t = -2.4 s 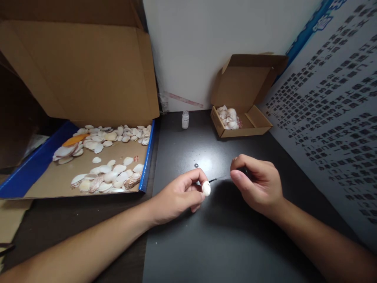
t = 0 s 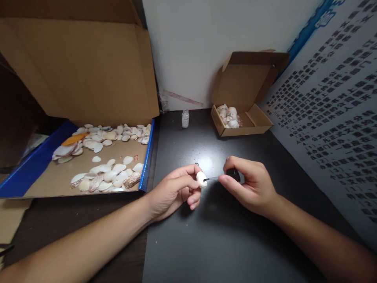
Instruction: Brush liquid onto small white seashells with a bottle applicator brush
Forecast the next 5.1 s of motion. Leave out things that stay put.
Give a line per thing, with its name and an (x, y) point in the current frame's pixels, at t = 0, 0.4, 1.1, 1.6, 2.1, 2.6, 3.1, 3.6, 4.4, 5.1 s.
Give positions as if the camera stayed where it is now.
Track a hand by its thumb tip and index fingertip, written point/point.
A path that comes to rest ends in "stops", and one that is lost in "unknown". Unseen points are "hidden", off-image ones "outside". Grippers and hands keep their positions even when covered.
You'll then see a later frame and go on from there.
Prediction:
applicator brush with black cap: (220, 178) (221, 178) (222, 180) (225, 185) (227, 179) (225, 182) (226, 182) (224, 181) (224, 186) (225, 179)
right hand: (218, 175)/(232, 184) (217, 176)/(230, 184) (219, 174)/(232, 184) (222, 178)/(233, 187) (217, 179)/(231, 186) (220, 180)/(233, 188) (217, 183)/(232, 189) (217, 182)/(230, 187) (218, 186)/(233, 192) (226, 183)/(230, 182)

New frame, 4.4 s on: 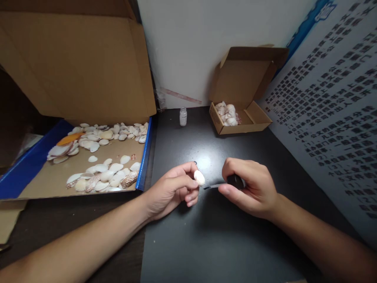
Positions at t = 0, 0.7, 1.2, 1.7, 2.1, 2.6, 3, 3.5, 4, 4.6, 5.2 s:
applicator brush with black cap: (221, 185) (222, 178) (220, 176) (219, 174) (220, 171) (220, 175) (221, 172) (222, 177) (221, 175) stops
right hand: (215, 185)/(231, 190) (223, 182)/(228, 181) (215, 176)/(223, 179) (215, 174)/(224, 178) (218, 168)/(229, 176) (213, 175)/(224, 181) (215, 169)/(228, 179) (220, 173)/(231, 184) (215, 171)/(228, 181) (214, 172)/(227, 182) (216, 170)/(229, 180)

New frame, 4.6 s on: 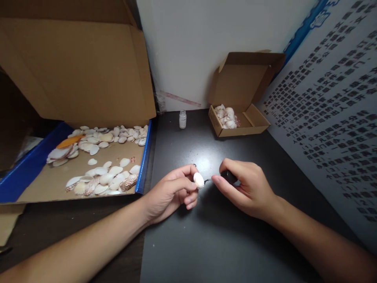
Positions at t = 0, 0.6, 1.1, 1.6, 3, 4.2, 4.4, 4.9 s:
left hand: (200, 188)/(197, 182) (199, 187)/(197, 181) (205, 184)/(198, 180) stops
right hand: (213, 176)/(226, 186) (215, 173)/(228, 183) (221, 175)/(233, 188) (217, 172)/(232, 185) (221, 174)/(231, 186) (217, 171)/(231, 182) (219, 171)/(230, 182) (220, 169)/(229, 178)

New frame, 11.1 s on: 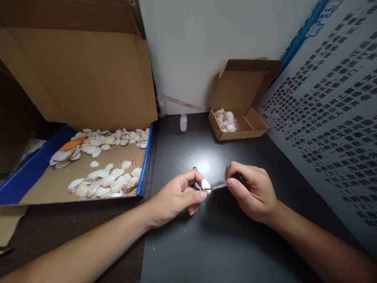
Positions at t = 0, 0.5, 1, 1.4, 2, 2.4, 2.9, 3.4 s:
applicator brush with black cap: (224, 185) (221, 177) (222, 175) (223, 176) (225, 181) (225, 177) (223, 179) (223, 176)
right hand: (222, 178)/(233, 191) (219, 174)/(231, 184) (220, 170)/(233, 183) (218, 171)/(231, 184) (224, 170)/(232, 185) (222, 170)/(232, 183) (217, 173)/(229, 185) (216, 173)/(229, 184)

